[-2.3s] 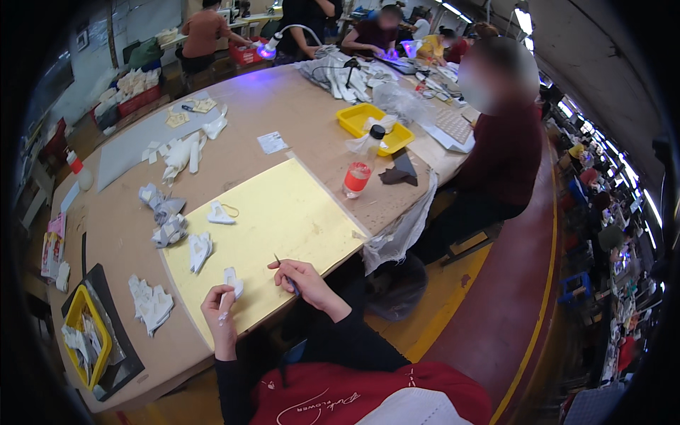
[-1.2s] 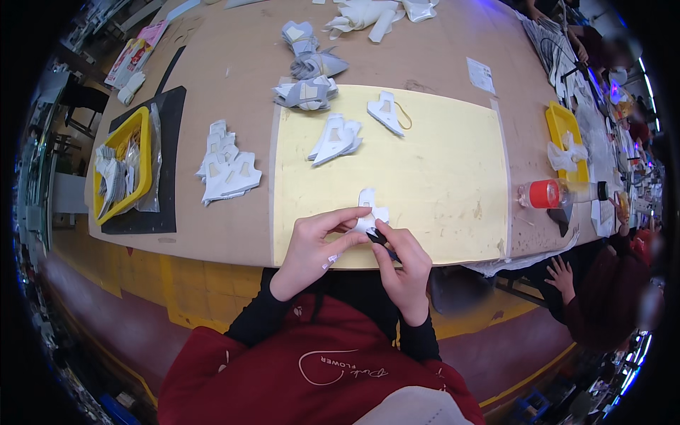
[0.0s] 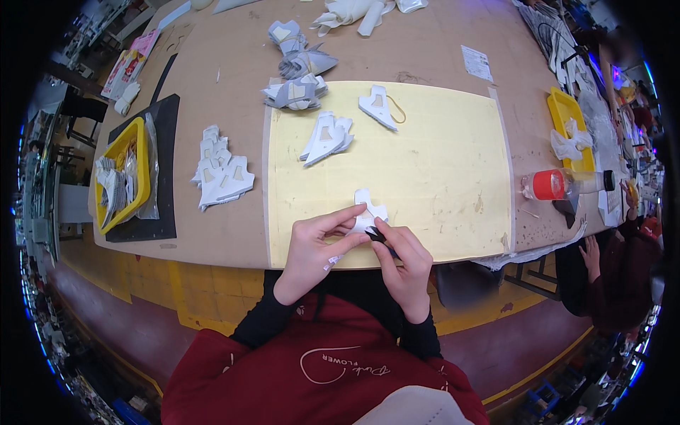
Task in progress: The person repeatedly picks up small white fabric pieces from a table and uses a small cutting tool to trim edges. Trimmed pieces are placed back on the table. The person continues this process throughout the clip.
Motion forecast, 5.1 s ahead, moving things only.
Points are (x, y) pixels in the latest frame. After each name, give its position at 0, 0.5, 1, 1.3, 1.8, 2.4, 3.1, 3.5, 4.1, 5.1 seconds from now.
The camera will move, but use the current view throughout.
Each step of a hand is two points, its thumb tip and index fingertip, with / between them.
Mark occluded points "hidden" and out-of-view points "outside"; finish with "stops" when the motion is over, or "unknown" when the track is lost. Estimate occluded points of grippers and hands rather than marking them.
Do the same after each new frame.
white fabric piece with cutout: (367, 210) (368, 213) (366, 212) (372, 211) (369, 212) (369, 213) (370, 213) (369, 213) (372, 212) (220, 176)
left hand: (362, 238)/(360, 204) (364, 239)/(362, 207) (363, 237)/(362, 205) (364, 236)/(363, 211) (360, 238)/(363, 214) (360, 238)/(363, 215) (362, 239)/(363, 216) (362, 239)/(362, 216) (359, 234)/(360, 210) (231, 184)/(223, 174)
right hand: (375, 242)/(378, 219) (376, 243)/(380, 220) (376, 244)/(379, 220) (377, 243)/(378, 226) (375, 246)/(374, 230) (375, 245)/(373, 231) (374, 246)/(372, 230) (373, 247)/(372, 230) (375, 246)/(370, 227) (377, 256)/(374, 232)

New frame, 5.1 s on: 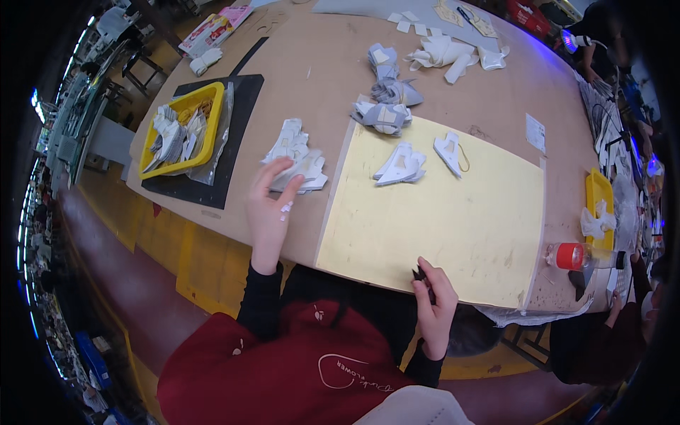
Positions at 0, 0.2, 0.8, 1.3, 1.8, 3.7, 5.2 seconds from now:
black thread snips: (422, 277) (429, 271) (418, 279) (421, 272) (421, 275) (408, 288) (417, 273)
white fabric piece with cutout: (399, 166) (399, 166) (418, 244) (421, 247) (419, 250) (316, 180) (316, 180)
white fabric piece with cutout: hidden hidden (394, 162) (394, 162) (394, 162) (399, 167) (429, 254)
left hand: (301, 178)/(295, 167) (347, 178)/(339, 165) (402, 244)/(400, 235) (405, 266)/(406, 255) (407, 269)/(408, 258) (388, 174)/(376, 170) (403, 267)/(378, 259)
right hand: (414, 281)/(418, 259) (421, 277)/(428, 258) (411, 281)/(418, 259) (415, 276)/(423, 258) (413, 278)/(421, 260) (404, 288)/(407, 269) (413, 279)/(421, 259)

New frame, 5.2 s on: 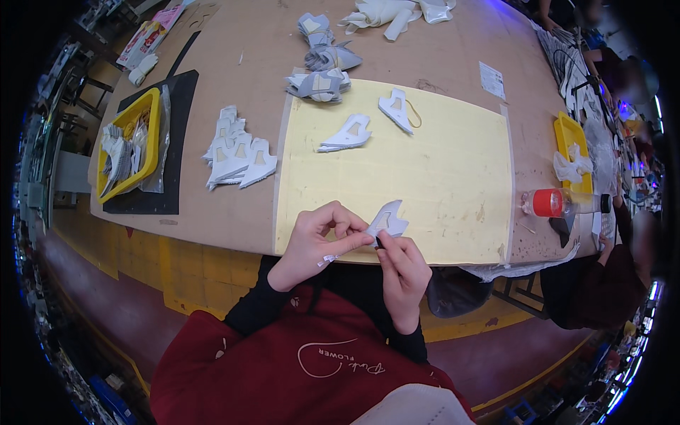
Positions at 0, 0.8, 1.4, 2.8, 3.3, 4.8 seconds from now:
black thread snips: (381, 243) (348, 250) (382, 242) (381, 245) (375, 244) (394, 248)
white fabric piece with cutout: (387, 222) (374, 209) (372, 217) (371, 219) (374, 217) (257, 159)
left hand: (365, 240)/(335, 236) (361, 221)/(343, 218) (363, 240)/(368, 224) (361, 247)/(362, 231) (361, 243)/(366, 226) (278, 162)/(265, 136)
right hand: (379, 250)/(383, 227) (344, 265)/(336, 248) (378, 248)/(380, 226) (373, 254)/(378, 229) (372, 251)/(375, 229) (388, 256)/(393, 230)

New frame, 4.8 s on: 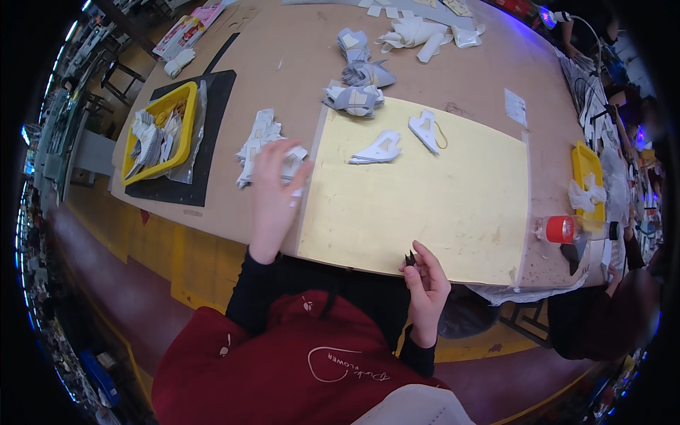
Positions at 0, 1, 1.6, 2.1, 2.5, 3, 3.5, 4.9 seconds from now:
black thread snips: (411, 261) (408, 258) (398, 249) (401, 250) (401, 252) (392, 219) hidden (401, 222)
white fabric piece with cutout: (379, 149) (392, 207) (393, 225) (395, 230) (397, 230) (398, 205) hidden (380, 195)
left hand: (309, 168)/(298, 142) (377, 218)/(374, 203) (377, 245)/(383, 220) (380, 249)/(385, 225) (381, 248)/(386, 222) (377, 217)/(383, 209) (374, 208)/(381, 203) (369, 212)/(370, 201)
right hand: (405, 268)/(412, 245) (399, 265)/(404, 244) (393, 254)/(399, 232) (395, 255)/(402, 234) (397, 259)/(402, 236) (387, 229)/(391, 211) (368, 209)/(370, 192) (401, 230)/(397, 214)

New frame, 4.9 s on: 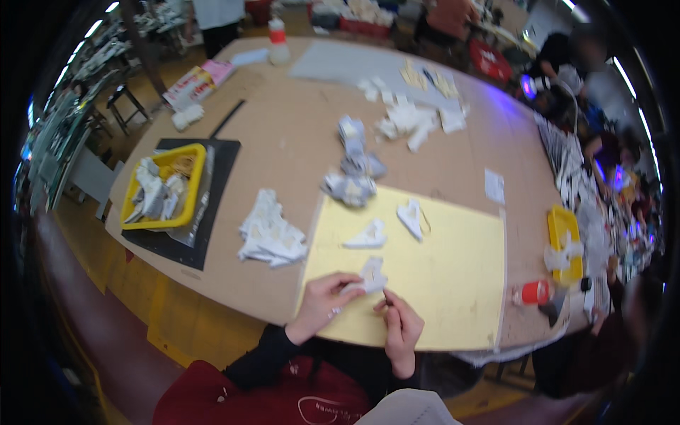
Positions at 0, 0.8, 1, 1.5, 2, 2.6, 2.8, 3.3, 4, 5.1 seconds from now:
black thread snips: (388, 301) (373, 298) (373, 299) (371, 298) (388, 294) (382, 310) (380, 316) (386, 308) (381, 309) (375, 306)
white fabric piece with cutout: (370, 277) (369, 279) (368, 280) (368, 280) (370, 283) (355, 270) (365, 280) (363, 299) (356, 300) (353, 301)
left hand: (359, 291)/(360, 281) (358, 298)/(361, 282) (358, 299)/(353, 280) (357, 297)/(341, 289) (358, 296)/(342, 285) (347, 283)/(340, 270) (349, 285)/(348, 271) (360, 300)/(358, 288) (353, 301)/(354, 289) (351, 307)/(352, 289)
right hand: (388, 308)/(384, 293) (372, 304)/(375, 289) (371, 305)/(374, 289) (368, 303)/(373, 288) (383, 302)/(385, 287) (346, 319)/(335, 300) (362, 315)/(379, 289) (372, 300)/(376, 286) (367, 303)/(370, 288) (362, 305)/(364, 288)

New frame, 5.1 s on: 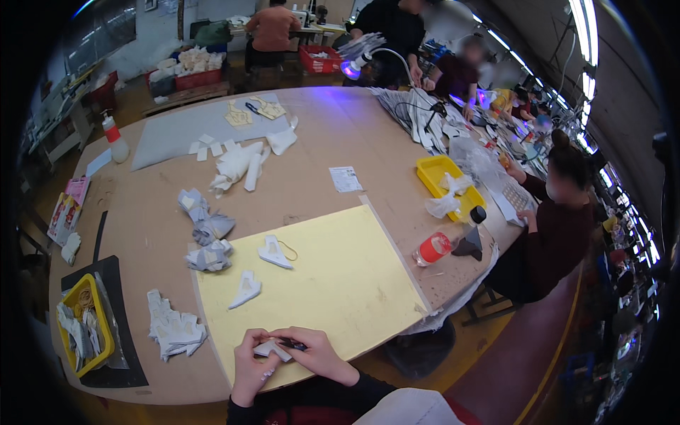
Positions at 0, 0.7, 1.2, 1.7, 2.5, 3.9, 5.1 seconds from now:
black thread snips: (292, 343) (316, 337) (316, 337) (308, 341) (300, 349) (287, 338) (287, 337)
white fabric piece with cutout: (272, 348) (282, 337) (282, 334) (278, 344) (286, 340) (270, 337) (273, 341)
left hand: (275, 354)/(265, 339) (289, 353)/(263, 322) (283, 346)/(276, 341) (277, 351)/(279, 348) (284, 347)/(283, 338) (275, 345)/(272, 335) (273, 348)/(272, 340)
right hand: (281, 348)/(273, 334) (298, 338)/(300, 330) (298, 336)/(295, 327) (291, 345)/(285, 336) (291, 346)/(288, 336) (286, 343)/(276, 327) (288, 347)/(278, 340)

